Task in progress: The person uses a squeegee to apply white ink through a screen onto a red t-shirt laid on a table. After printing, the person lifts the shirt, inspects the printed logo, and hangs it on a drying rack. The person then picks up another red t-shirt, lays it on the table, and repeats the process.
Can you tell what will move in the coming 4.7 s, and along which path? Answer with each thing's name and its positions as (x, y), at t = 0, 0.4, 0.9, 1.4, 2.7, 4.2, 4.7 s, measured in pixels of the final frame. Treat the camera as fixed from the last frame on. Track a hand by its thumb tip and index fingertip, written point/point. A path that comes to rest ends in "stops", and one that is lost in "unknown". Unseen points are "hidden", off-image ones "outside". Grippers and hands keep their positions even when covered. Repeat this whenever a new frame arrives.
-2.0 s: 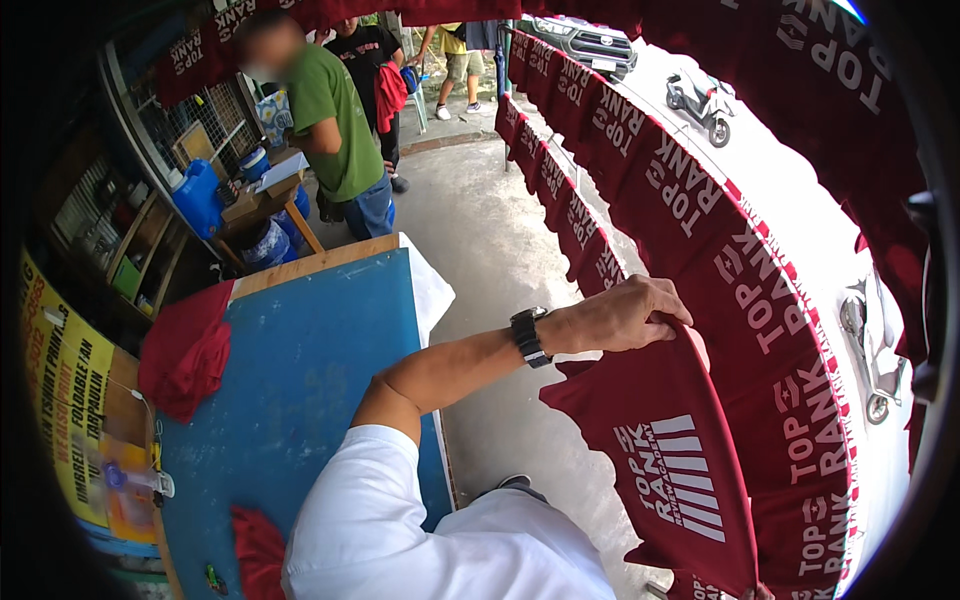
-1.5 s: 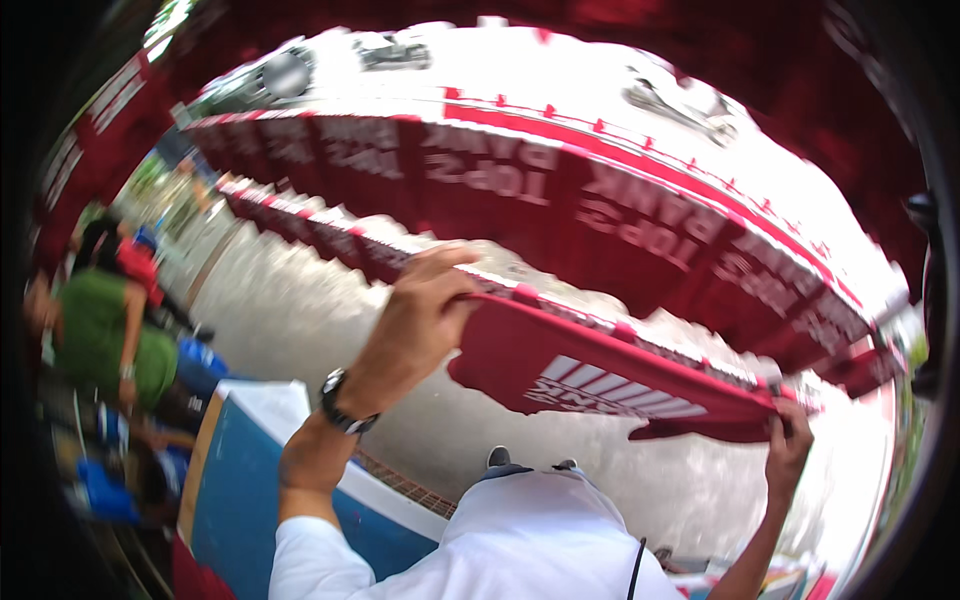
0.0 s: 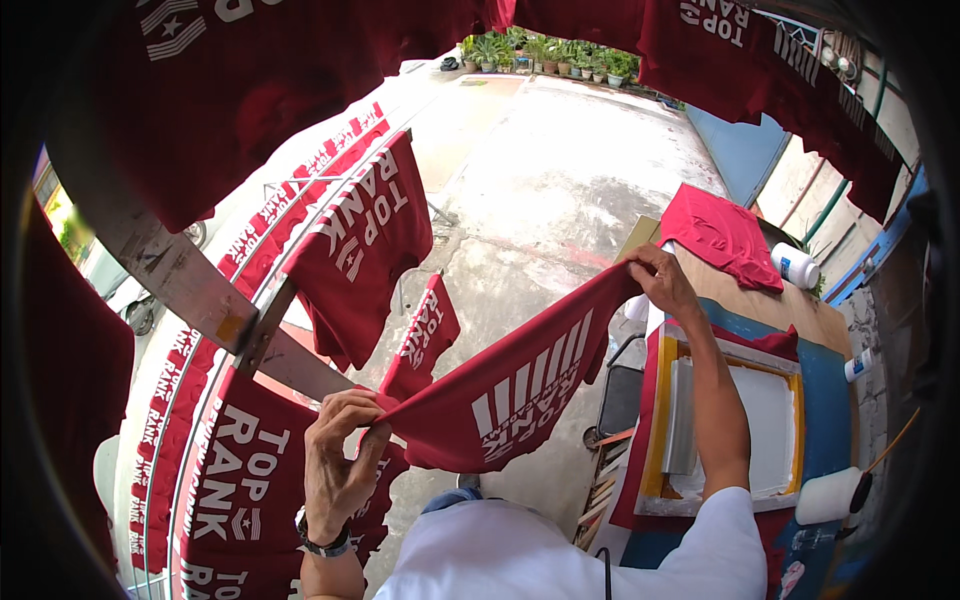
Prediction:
red t-shirt with white logo: (518, 387) (555, 274) (508, 270) (380, 470) hidden hidden hidden
left hand: (386, 429)/(384, 420) (451, 285)/(447, 273) (410, 278)/(408, 282) (284, 559)/(283, 550) unknown
right hand: (631, 267)/(626, 262) (648, 191)/(643, 192) (581, 153)/(578, 157) (397, 290)/(392, 292) unknown

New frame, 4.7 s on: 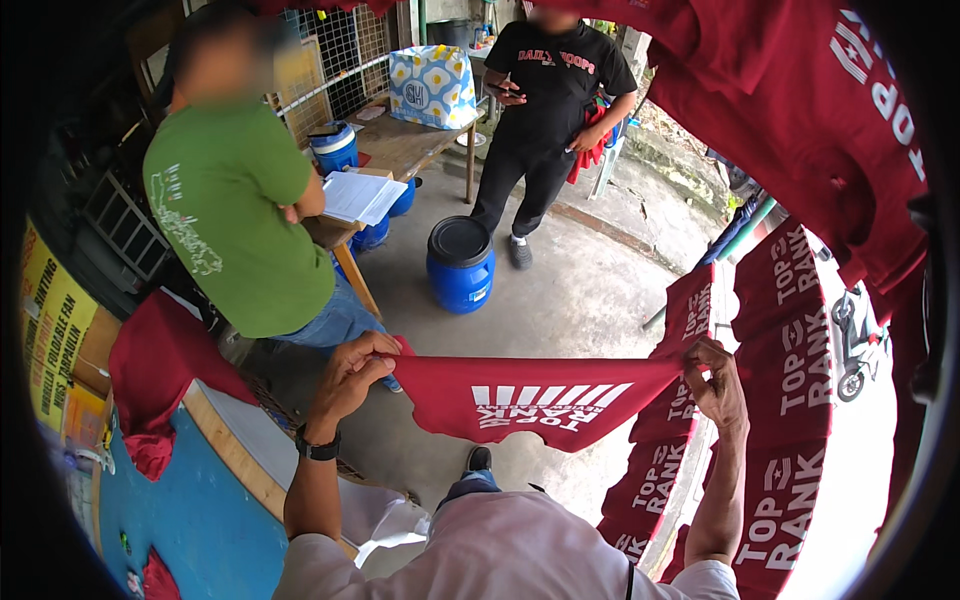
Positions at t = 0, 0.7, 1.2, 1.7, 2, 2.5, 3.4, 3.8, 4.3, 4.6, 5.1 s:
red t-shirt with white logo: (540, 396) (530, 313) (535, 329) (532, 327) (533, 322) (530, 327) (537, 330) (536, 323) (536, 317) (534, 309) (532, 270)
left hand: (389, 362)/(395, 356) (392, 292)/(397, 288) (402, 296)/(405, 292) (397, 295)/(403, 292) (387, 289)/(394, 286) (393, 287)/(398, 283) (396, 289)/(399, 288) (402, 291)/(399, 288) (399, 296)/(400, 289) (398, 285)/(400, 280) (433, 250)/(441, 250)
right hand: (692, 372)/(687, 364) (665, 308)/(658, 299) (667, 308)/(663, 300) (667, 312)/(663, 302) (666, 310)/(659, 298) (662, 312)/(656, 304) (678, 306)/(666, 314) (675, 304)/(661, 311) (679, 297)/(666, 303) (671, 284)/(665, 296) (656, 269)/(652, 273)

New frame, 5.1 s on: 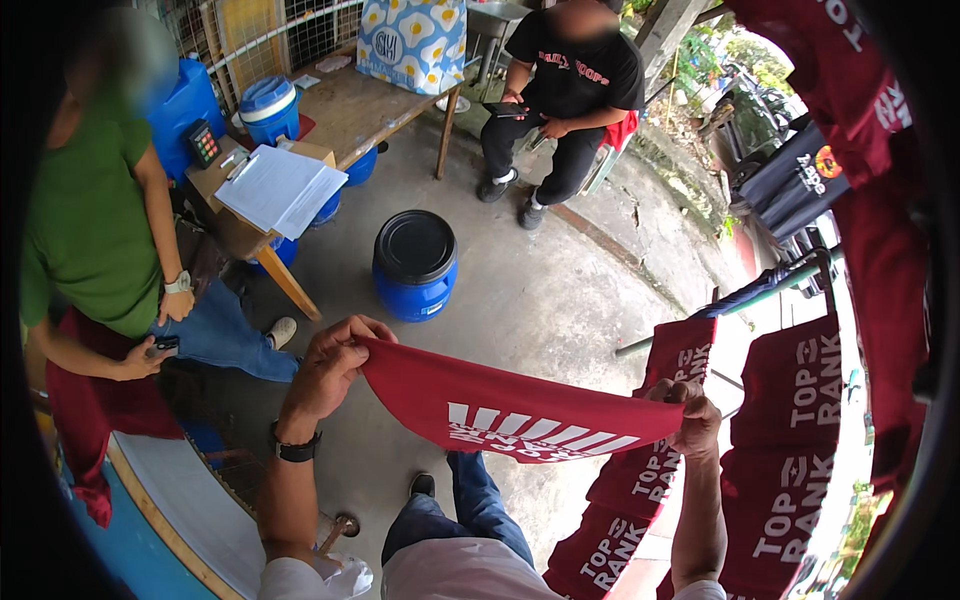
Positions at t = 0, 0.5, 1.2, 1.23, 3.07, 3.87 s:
red t-shirt with white logo: (518, 412) (525, 335) (528, 331) (524, 333) (499, 328) (582, 294)
left hand: (360, 353)/(373, 355) (418, 327)/(424, 326) (405, 300)/(414, 293) (401, 302)/(409, 294) (383, 304)/(394, 301) (474, 265)/(483, 264)
right hand: (688, 412)/(680, 418) (668, 359)/(663, 360) (669, 349)/(658, 341) (668, 352)/(656, 344) (659, 376)/(651, 380) (693, 338)/(687, 344)

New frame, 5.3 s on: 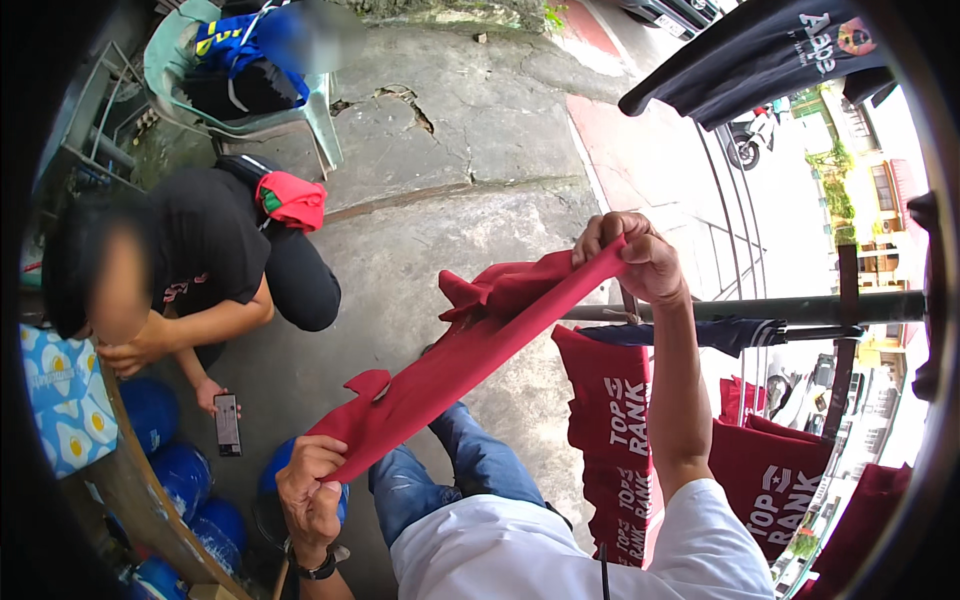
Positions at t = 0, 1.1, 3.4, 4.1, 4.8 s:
red t-shirt with white logo: (473, 342) outside (761, 12) (745, 33) (748, 33)
left hand: (332, 482)/(336, 469) outside outside outside outside
right hand: (628, 249)/(625, 250) outside (796, 42)/(799, 46) (775, 49)/(778, 52) (775, 47)/(777, 48)

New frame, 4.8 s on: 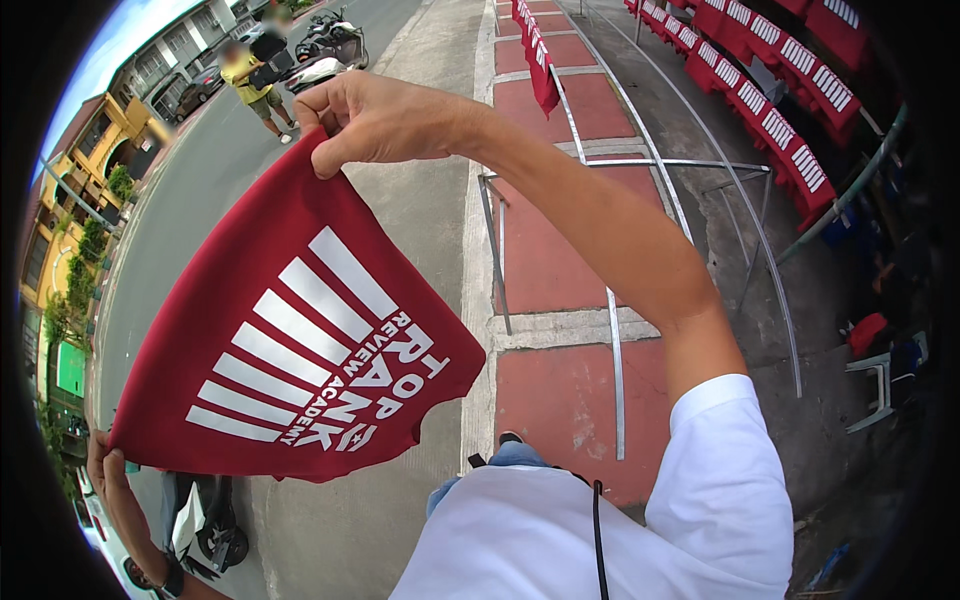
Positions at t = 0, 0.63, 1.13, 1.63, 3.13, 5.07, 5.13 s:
red t-shirt with white logo: (293, 337) (290, 339) (285, 352) (313, 377) (537, 193) (517, 227) (517, 227)
left hand: (112, 448)/(118, 450) (118, 437)/(123, 437) (122, 461)/(127, 453) (155, 359)/(165, 354) (510, 97)/(511, 106) (488, 392)/(498, 386) (467, 426)/(476, 420)
right hand: (319, 176)/(328, 159) (358, 150)/(353, 135) (425, 182)/(442, 174) (533, 348)/(556, 353) (612, 249)/(617, 257) (440, 412)/(450, 407) (426, 436)/(433, 432)

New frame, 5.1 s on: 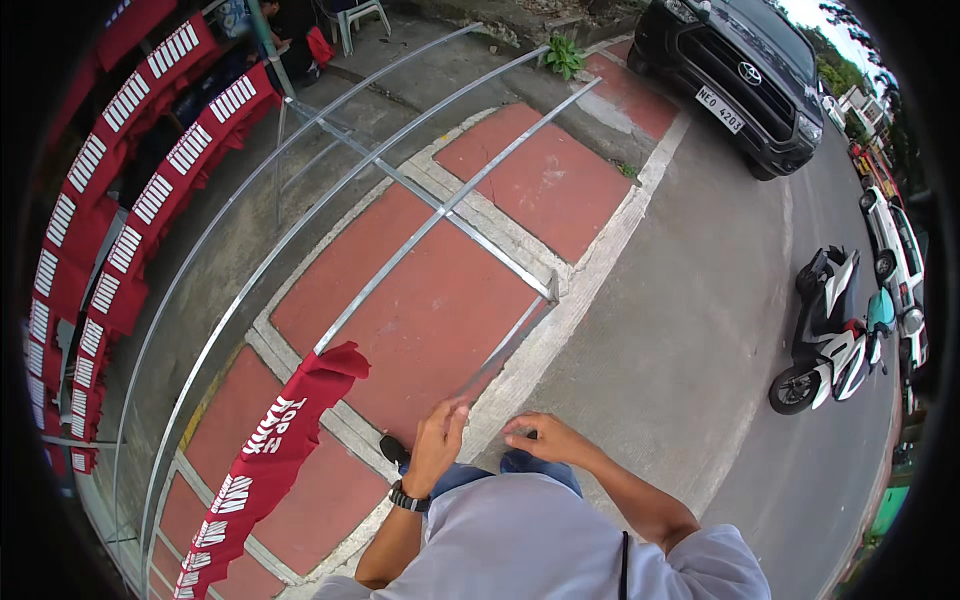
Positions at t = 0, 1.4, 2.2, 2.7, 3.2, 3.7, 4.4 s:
left hand: (468, 411)/(465, 400) (620, 57)/(596, 55) outside outside outside outside outside
right hand: (516, 441)/(513, 432) (733, 184)/(733, 191) (592, 3)/(581, 19) outside outside outside outside

